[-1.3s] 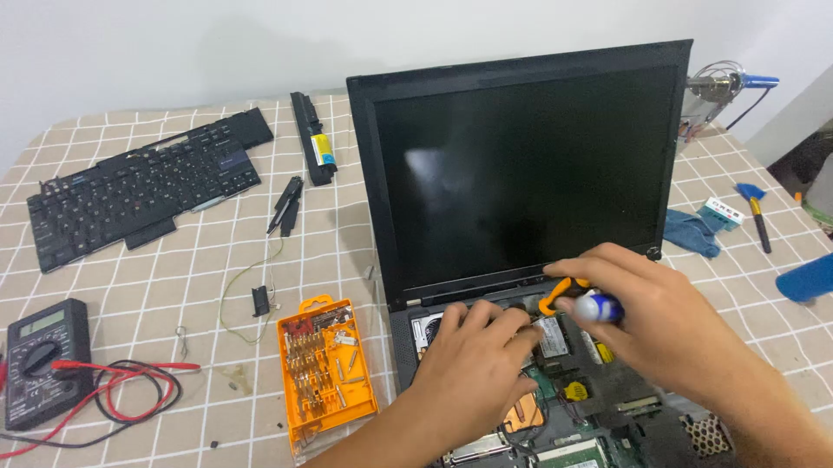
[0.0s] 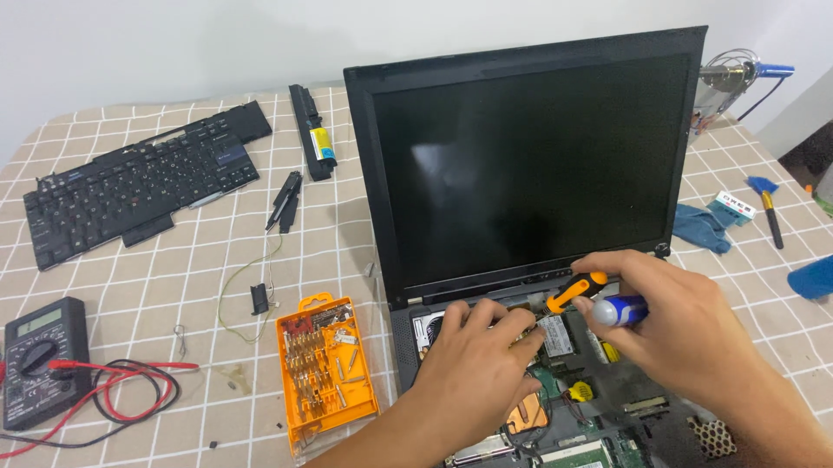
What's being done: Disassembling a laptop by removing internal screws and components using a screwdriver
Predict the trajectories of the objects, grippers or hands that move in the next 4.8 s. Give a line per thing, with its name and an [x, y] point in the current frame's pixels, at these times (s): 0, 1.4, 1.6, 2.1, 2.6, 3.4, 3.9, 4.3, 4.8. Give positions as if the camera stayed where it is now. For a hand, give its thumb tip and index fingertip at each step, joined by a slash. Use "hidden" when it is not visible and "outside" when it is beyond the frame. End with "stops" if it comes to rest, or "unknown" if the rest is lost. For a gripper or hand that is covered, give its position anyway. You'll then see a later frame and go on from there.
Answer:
orange and black screwdriver: [570, 294] [571, 294] [568, 296] [617, 288] [795, 318] [744, 316] [736, 311] stops
blue and grey screwdriver: [625, 311] [625, 312] [620, 311] [685, 319] outside [800, 367] [801, 367] [799, 369] outside
left hand: [539, 388]/[539, 334] [539, 388]/[540, 335] [537, 388]/[538, 335] [534, 361]/[534, 340] [497, 315]/[479, 289] outside outside outside outside
right hand: [585, 312]/[581, 270] [583, 318]/[580, 273] [572, 316]/[582, 271] [630, 317]/[636, 269] [803, 345]/outside [764, 374]/[786, 339] [775, 383]/[775, 364] [790, 391]/[776, 371] outside

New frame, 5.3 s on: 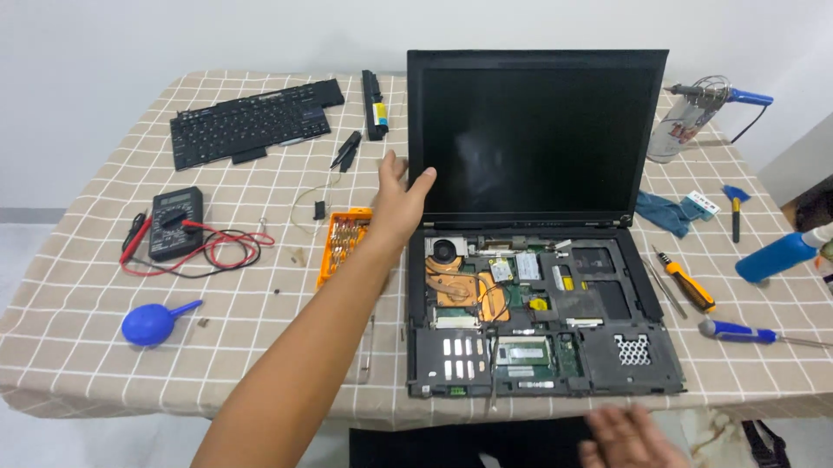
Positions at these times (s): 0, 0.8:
left hand: [429, 170]/[392, 153] [424, 150]/[422, 170]
right hand: [597, 455]/[584, 432] [602, 454]/[578, 410]

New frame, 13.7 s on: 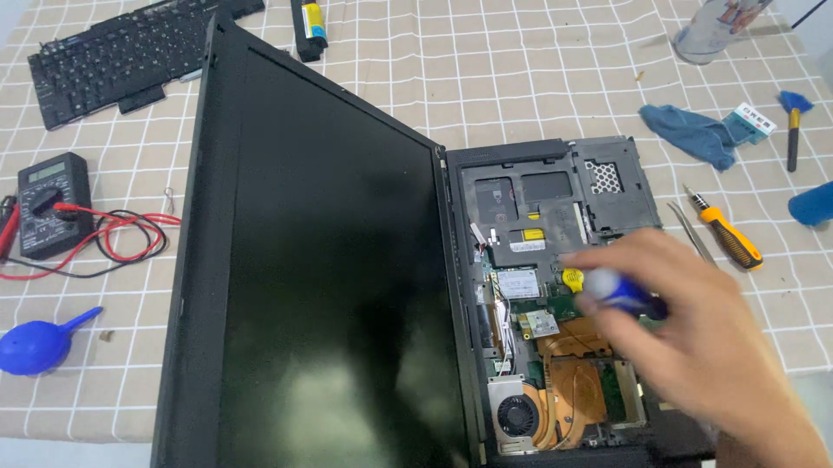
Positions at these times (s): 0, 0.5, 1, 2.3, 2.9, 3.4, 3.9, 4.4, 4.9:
blue and grey screwdriver: [630, 295] [535, 311] [516, 317] [526, 323] [597, 225] [574, 243] [549, 263] [546, 250] [532, 257]
right hand: [590, 303]/[563, 267] [551, 308]/[511, 302] [524, 285]/[505, 305] [540, 318]/[515, 325] [613, 244]/[572, 195] [589, 259]/[559, 218] [545, 292]/[513, 240] [549, 268]/[553, 209] [528, 287]/[535, 228]

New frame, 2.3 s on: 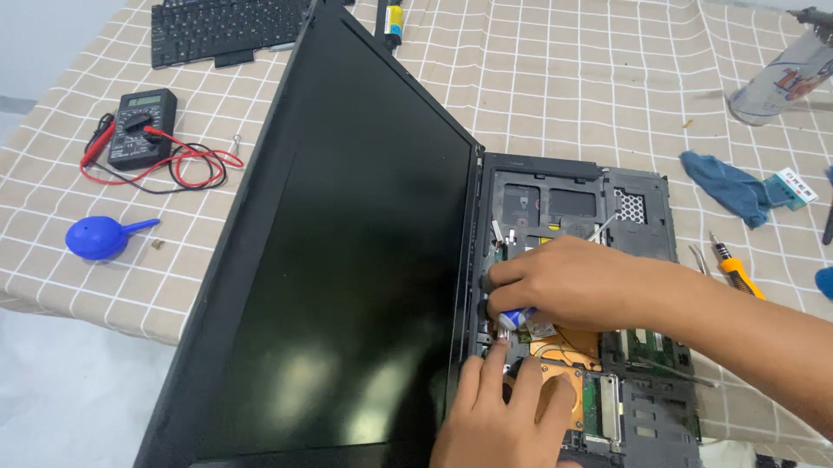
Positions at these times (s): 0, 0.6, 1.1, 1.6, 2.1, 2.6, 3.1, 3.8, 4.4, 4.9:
blue and grey screwdriver: [518, 316] [589, 208] [571, 232] [546, 245] [545, 233] [532, 235] [524, 241] [549, 233] [548, 236] [543, 238]
left hand: [588, 452]/[553, 388] [582, 429]/[541, 330] [560, 405]/[541, 327] [560, 408]/[541, 327] [561, 403]/[539, 324] [561, 406]/[539, 324] [577, 394]/[535, 324] [563, 408]/[540, 324] [579, 377]/[541, 322] [557, 351]/[543, 319]
right hand: [532, 315]/[507, 315] [597, 223]/[574, 181] [579, 244]/[564, 211] [534, 270]/[518, 223] [545, 255]/[557, 196] [522, 267]/[537, 208] [511, 265]/[527, 215] [545, 258]/[571, 206] [545, 261]/[568, 205] [546, 255]/[556, 200]

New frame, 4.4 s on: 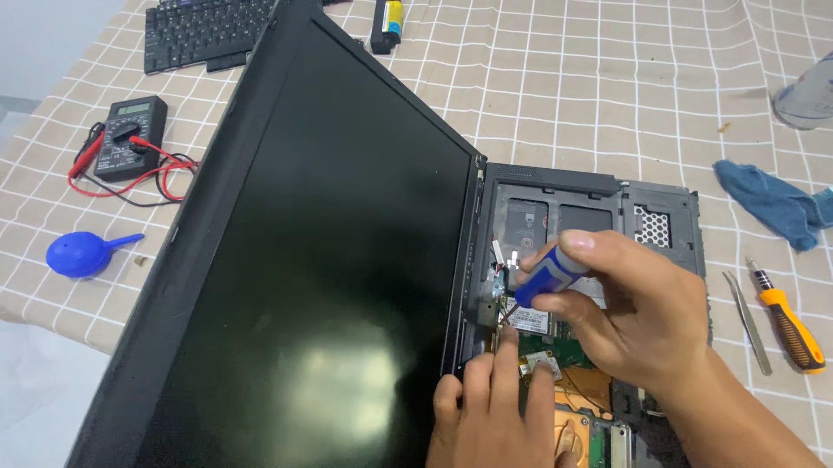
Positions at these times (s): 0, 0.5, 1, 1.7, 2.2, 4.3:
blue and grey screwdriver: [544, 279] [537, 283] [537, 300] [514, 309] [531, 285] outside
left hand: [584, 434]/[541, 366] [558, 403]/[543, 363] [572, 418]/[540, 364] [570, 430]/[539, 366] [564, 408]/[543, 366] outside/[389, 406]
right hand: [543, 305]/[570, 243] [544, 299]/[555, 238] [551, 314]/[553, 268] [536, 307]/[509, 284] [548, 294]/[549, 250] outside

